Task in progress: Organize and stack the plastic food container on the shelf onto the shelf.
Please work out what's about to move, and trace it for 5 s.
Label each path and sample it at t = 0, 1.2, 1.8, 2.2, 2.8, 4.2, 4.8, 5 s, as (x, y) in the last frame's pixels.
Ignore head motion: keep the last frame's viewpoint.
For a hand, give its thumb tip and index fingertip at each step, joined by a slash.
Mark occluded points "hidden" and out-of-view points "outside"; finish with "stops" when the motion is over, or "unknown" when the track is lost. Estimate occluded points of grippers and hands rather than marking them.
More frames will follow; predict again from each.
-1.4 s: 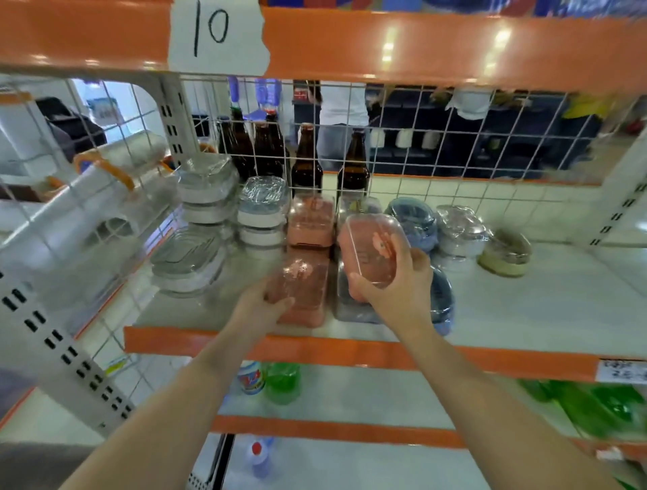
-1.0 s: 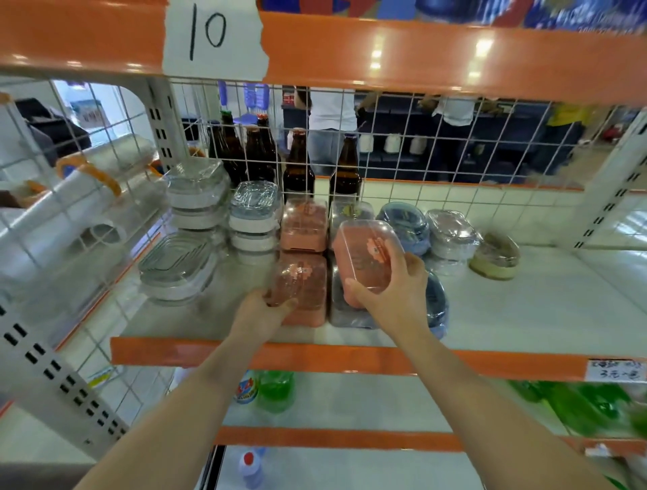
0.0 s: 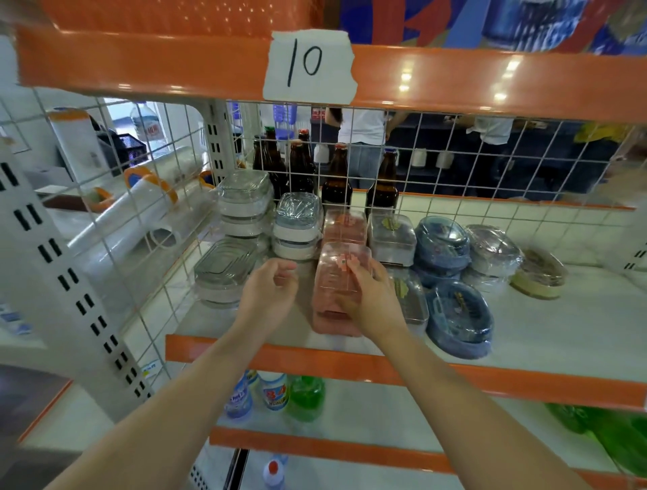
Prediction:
left hand: (290, 274)/(296, 265) (530, 340)/(529, 332) outside outside outside outside outside outside
right hand: (334, 293)/(347, 253) (609, 354)/(613, 325) outside outside outside outside outside outside

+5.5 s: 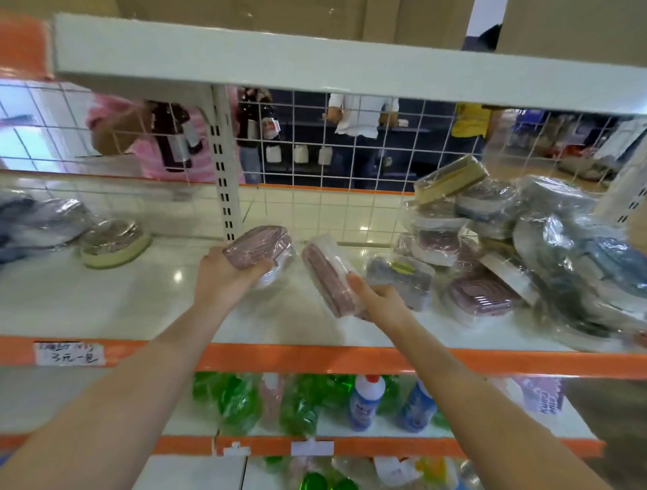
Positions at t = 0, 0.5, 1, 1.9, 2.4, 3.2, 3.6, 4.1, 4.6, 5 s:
white container with mauve lid: (260, 253) (209, 275) (187, 281) (81, 275) (38, 286) outside outside outside outside outside
white container with mauve lid: (332, 276) (300, 284) (270, 278) (162, 270) (138, 278) outside outside outside outside outside
left hand: (277, 260)/(257, 256) (215, 285)/(192, 282) (194, 294)/(166, 273) (85, 293)/(81, 281) (52, 311)/outside outside outside outside outside outside
right hand: (340, 268)/(350, 310) (322, 270)/(327, 275) (281, 282)/(287, 293) (186, 296)/(181, 293) (168, 301)/(156, 299) outside outside outside outside (2, 293)/outside

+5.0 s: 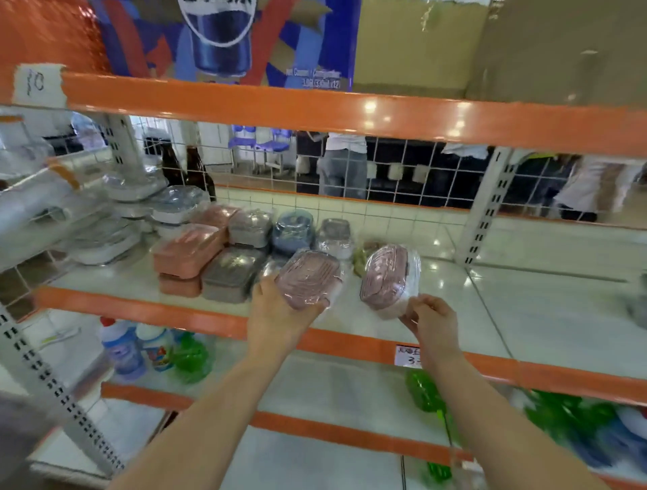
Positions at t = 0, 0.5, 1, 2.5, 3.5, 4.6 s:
white container with mauve lid: (310, 280) (423, 287) (415, 284) (423, 261) (419, 267) (419, 267)
white container with mauve lid: (390, 280) (467, 288) (457, 288) (477, 281) (434, 274) (443, 273)
yellow oval container: (368, 257) (368, 257) (368, 257) (368, 257) (368, 257) (381, 254)
left hand: (327, 300)/(279, 273) (446, 304)/(395, 282) (435, 300)/(390, 281) (423, 279)/(415, 261) (450, 266)/(434, 268) (402, 270)/(403, 268)
right hand: (409, 304)/(410, 300) (507, 307)/(511, 302) (495, 302)/(497, 299) (509, 291)/(512, 287) (487, 290)/(482, 284) (476, 264)/(466, 272)

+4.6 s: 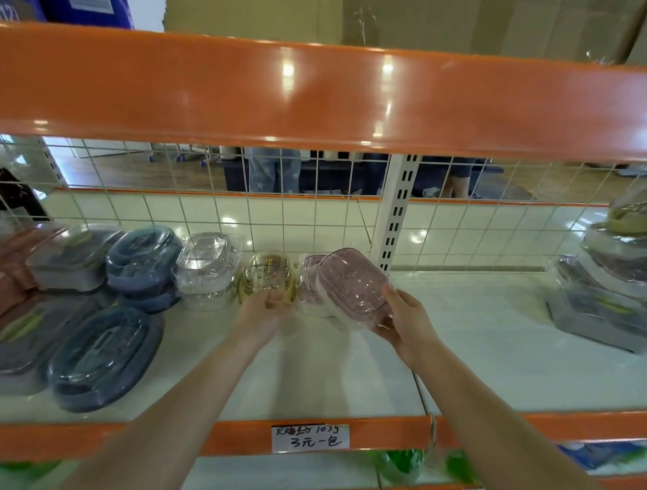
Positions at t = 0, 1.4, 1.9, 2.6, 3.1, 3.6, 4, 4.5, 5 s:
white container with mauve lid: (354, 286) (323, 267) (323, 264) (317, 259) stops
yellow oval container: (267, 278) (267, 277) (265, 278) (293, 297) stops
yellow oval container: (631, 215) (631, 215) (631, 215) (631, 215) (631, 215) (631, 215) (631, 215) (642, 203) (638, 203)
left hand: (289, 301)/(291, 299) (276, 301)/(277, 280) (276, 309)/(279, 272) (408, 328)/(402, 319) (583, 352)/(570, 339) outside/(639, 321) outside/(621, 240) outside/(620, 192) outside/(626, 203)
right hand: (378, 286)/(369, 295) (319, 283)/(327, 255) (317, 287)/(332, 247) (495, 320)/(500, 289) outside outside outside outside outside

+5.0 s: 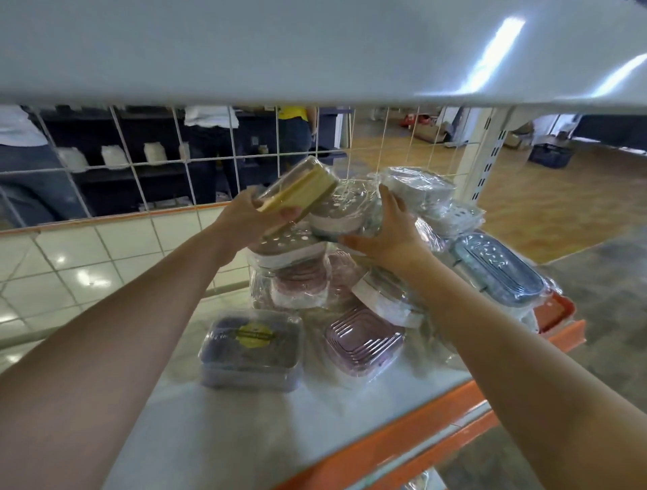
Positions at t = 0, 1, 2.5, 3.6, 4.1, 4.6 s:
yellow oval container: (297, 193) (231, 217) hidden outside outside outside
white container with blue lid: (342, 210) (329, 211) outside outside outside outside
left hand: (305, 209)/(273, 196) (245, 248)/(204, 217) unknown
right hand: (334, 238)/(381, 180) (321, 216)/(362, 191) outside outside outside outside

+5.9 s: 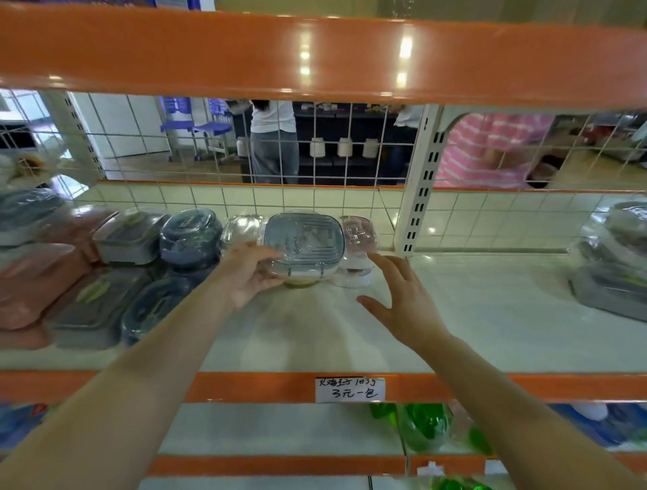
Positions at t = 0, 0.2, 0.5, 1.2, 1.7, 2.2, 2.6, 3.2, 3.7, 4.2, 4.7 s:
white container with blue lid: (302, 245) (290, 259) (270, 285) (173, 363) outside outside outside outside outside outside outside
left hand: (284, 257)/(282, 251) (268, 276)/(263, 261) (240, 297)/(232, 278) (134, 349)/(133, 356) outside outside outside outside outside outside/(1, 291) outside
right hand: (357, 293)/(369, 248) (351, 301)/(360, 262) (337, 318)/(346, 281) (292, 356)/(294, 318) (170, 341)/(167, 310) (2, 301)/(7, 274) outside/(6, 238) outside/(15, 250) (2, 259)/(20, 249) (4, 260)/(27, 251) outside/(11, 251)

